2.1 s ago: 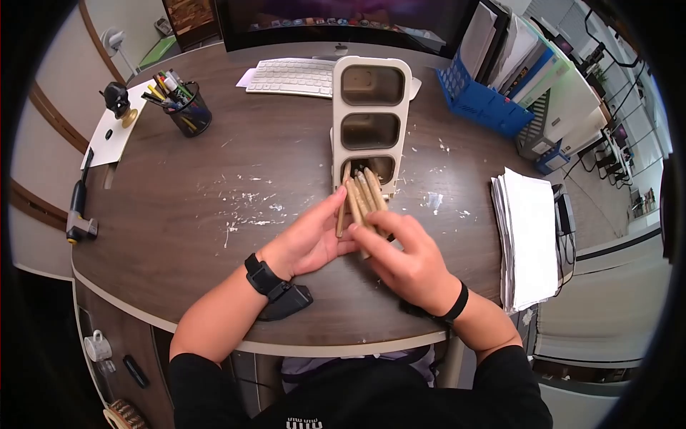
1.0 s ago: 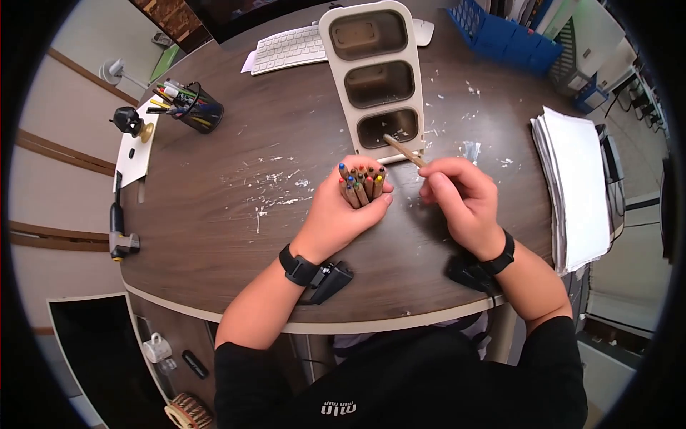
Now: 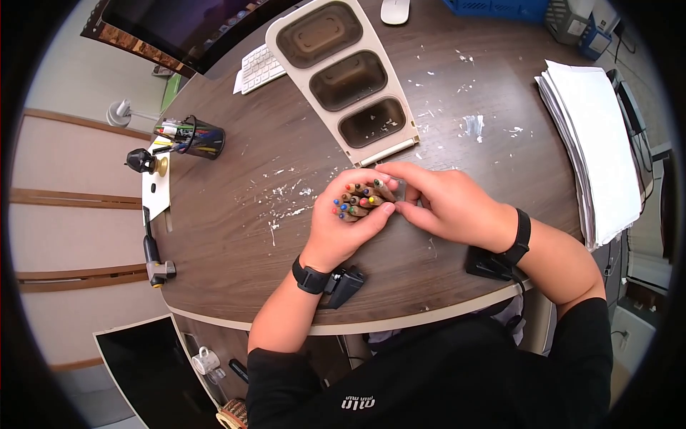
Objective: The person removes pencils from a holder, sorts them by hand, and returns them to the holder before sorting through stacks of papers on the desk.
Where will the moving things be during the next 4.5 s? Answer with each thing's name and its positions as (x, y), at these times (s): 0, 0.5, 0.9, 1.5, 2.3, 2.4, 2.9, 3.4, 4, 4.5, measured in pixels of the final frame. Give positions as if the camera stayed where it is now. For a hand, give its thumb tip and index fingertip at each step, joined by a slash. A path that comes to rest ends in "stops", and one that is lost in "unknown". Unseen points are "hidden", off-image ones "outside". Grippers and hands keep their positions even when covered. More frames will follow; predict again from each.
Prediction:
wooden colored pencil: (384, 192) (383, 189) (396, 190) (371, 181) (389, 123) (389, 123) (384, 120) (384, 117) (389, 124) (389, 124)
wooden colored pencil: hidden hidden hidden hidden hidden hidden hidden hidden (369, 180) (383, 147)
left hand: (391, 207)/(385, 180) (388, 200)/(382, 177) (394, 212)/(387, 193) (370, 183)/(375, 174) (378, 191)/(381, 161) (377, 189)/(379, 160) (373, 185)/(378, 161) unknown
right hand: (403, 207)/(385, 169) (403, 204)/(379, 175) (400, 211)/(389, 187) (394, 229)/(383, 166) (404, 189)/(389, 150) (404, 189)/(390, 148) (409, 174)/(397, 126) (405, 171)/(393, 122) (409, 188)/(394, 150) (394, 209)/(381, 194)

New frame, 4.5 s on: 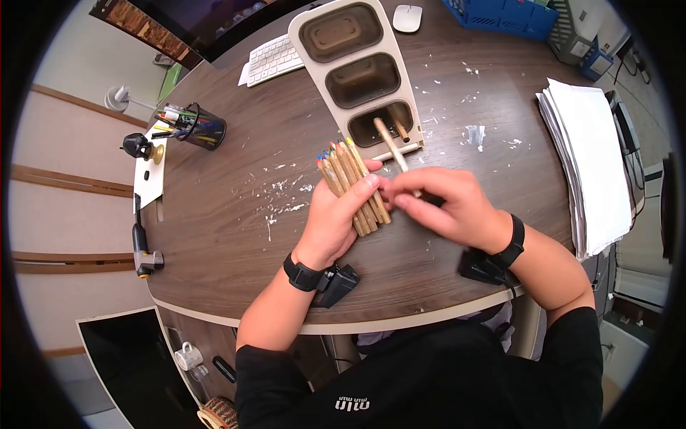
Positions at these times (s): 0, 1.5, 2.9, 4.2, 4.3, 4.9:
wooden colored pencil: (392, 147) (390, 127) (390, 127) hidden hidden hidden
left hand: (370, 177)/(375, 164) (367, 173)/(375, 161) (366, 176)/(379, 154) (372, 182)/(390, 156) (372, 184)/(390, 157) (362, 183)/(384, 151)
right hand: (399, 208)/(388, 192) (408, 193)/(386, 159) (401, 219)/(382, 197) (427, 179)/(428, 159) (422, 170)/(418, 151) (399, 242)/(377, 215)

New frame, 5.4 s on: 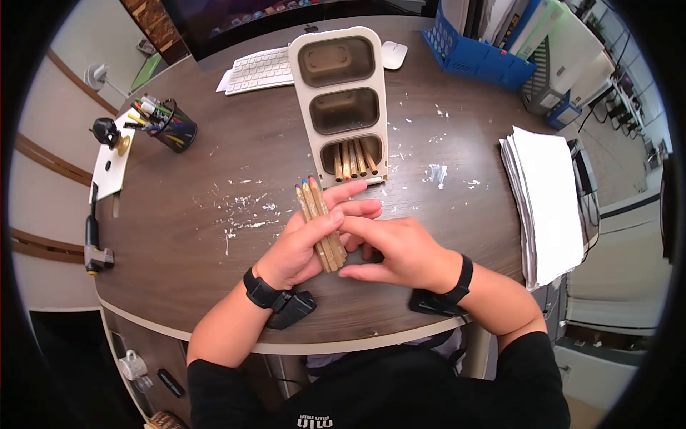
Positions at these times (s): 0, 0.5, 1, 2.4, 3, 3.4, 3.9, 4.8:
wooden colored pencil: hidden (321, 213) (385, 167) hidden hidden hidden hidden hidden
wooden colored pencil: hidden hidden hidden hidden (332, 217) (343, 208) hidden hidden
left hand: (339, 209)/(360, 184) (317, 194)/(351, 184) (316, 189)/(343, 177) (337, 206)/(354, 195) (335, 203)/(358, 191) (333, 200)/(357, 193) (338, 205)/(362, 188) (338, 204)/(360, 190)
right hand: (349, 272)/(337, 224) (351, 260)/(331, 243) (422, 189)/(422, 179) (377, 210)/(374, 175) (355, 267)/(339, 253) (363, 249)/(360, 238) (371, 224)/(364, 206) (373, 214)/(375, 181)

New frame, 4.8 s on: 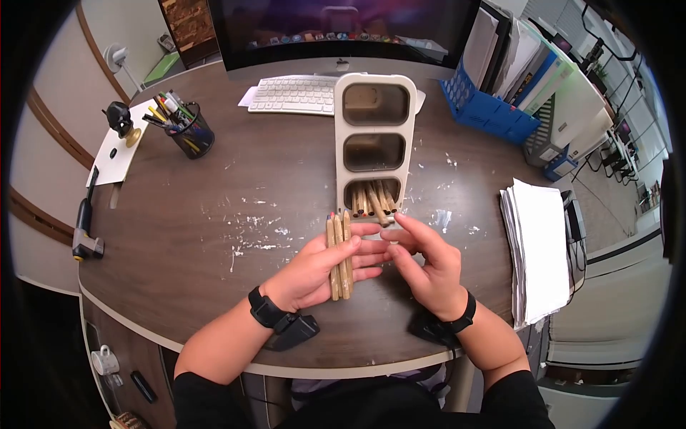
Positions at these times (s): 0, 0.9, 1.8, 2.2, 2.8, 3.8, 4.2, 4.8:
bundle of wooden colored pencils: (340, 255) (332, 257) (329, 252) (336, 260) (334, 255) (373, 198) stops
wooden colored pencil: hidden hidden (338, 243) (369, 244) hidden hidden hidden hidden
wooden colored pencil: hidden hidden hidden hidden hidden (337, 257) (397, 198) hidden
left hand: (356, 237)/(376, 226) (341, 227)/(370, 219) (327, 221)/(349, 235) (329, 220)/(373, 231) (324, 218)/(351, 245) (326, 216)/(359, 258) (328, 221)/(350, 229) (349, 236)/(348, 200)
right hand: (389, 250)/(395, 220) (358, 302)/(353, 287) (357, 308)/(345, 283) (373, 301)/(375, 287) (364, 298)/(355, 268) (357, 311)/(344, 297) (395, 241)/(399, 216) (396, 229)/(400, 193)

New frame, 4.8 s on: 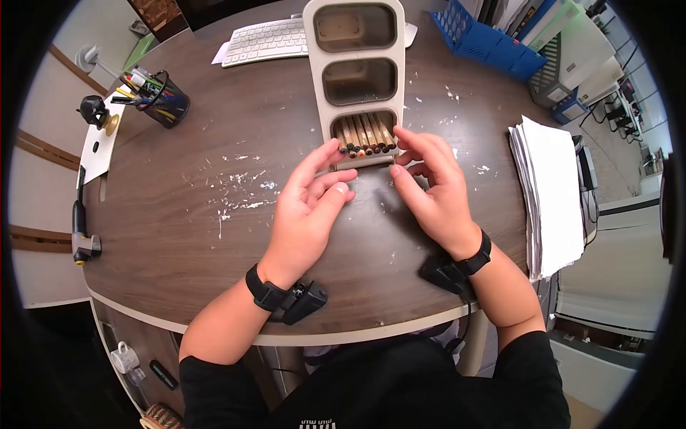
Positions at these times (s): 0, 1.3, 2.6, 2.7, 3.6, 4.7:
bundle of wooden colored pencils: (364, 135) (354, 176) (384, 214) (384, 214) (382, 200) (353, 194)
wooden colored pencil: hidden hidden hidden hidden (404, 186) (417, 210)
left hand: (340, 182)/(336, 141) (346, 177)/(370, 188) (354, 215)/(393, 217) (356, 220)/(392, 218) (375, 235)/(379, 190) (372, 228)/(373, 194)
right hand: (395, 171)/(396, 128) (375, 231)/(353, 209) (394, 283)/(371, 275) (385, 283)/(370, 278) (382, 309)/(404, 282) (427, 197)/(436, 194)

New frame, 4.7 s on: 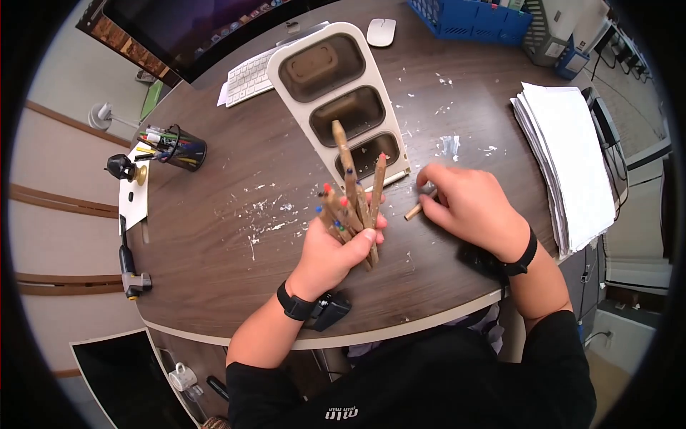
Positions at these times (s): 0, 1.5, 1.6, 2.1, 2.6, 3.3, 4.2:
bundle of wooden colored pencils: (354, 204) (348, 219) (349, 220) (354, 227) (359, 234) (350, 222) (356, 231)
wooden colored pencil: (420, 207) (388, 183) (366, 202) (386, 226) (402, 235) (381, 211) (376, 226)
left hand: (375, 233)/(374, 200) (376, 223)/(373, 204) (378, 224)/(377, 200) (382, 232)/(381, 211) (389, 244)/(384, 222) (384, 233)/(374, 212) (383, 238)/(375, 222)
right hand: (428, 193)/(436, 188) (408, 230)/(391, 202) (396, 236)/(381, 175) (391, 232)/(372, 192) (385, 243)/(361, 197) (378, 242)/(358, 193) (384, 237)/(368, 200)

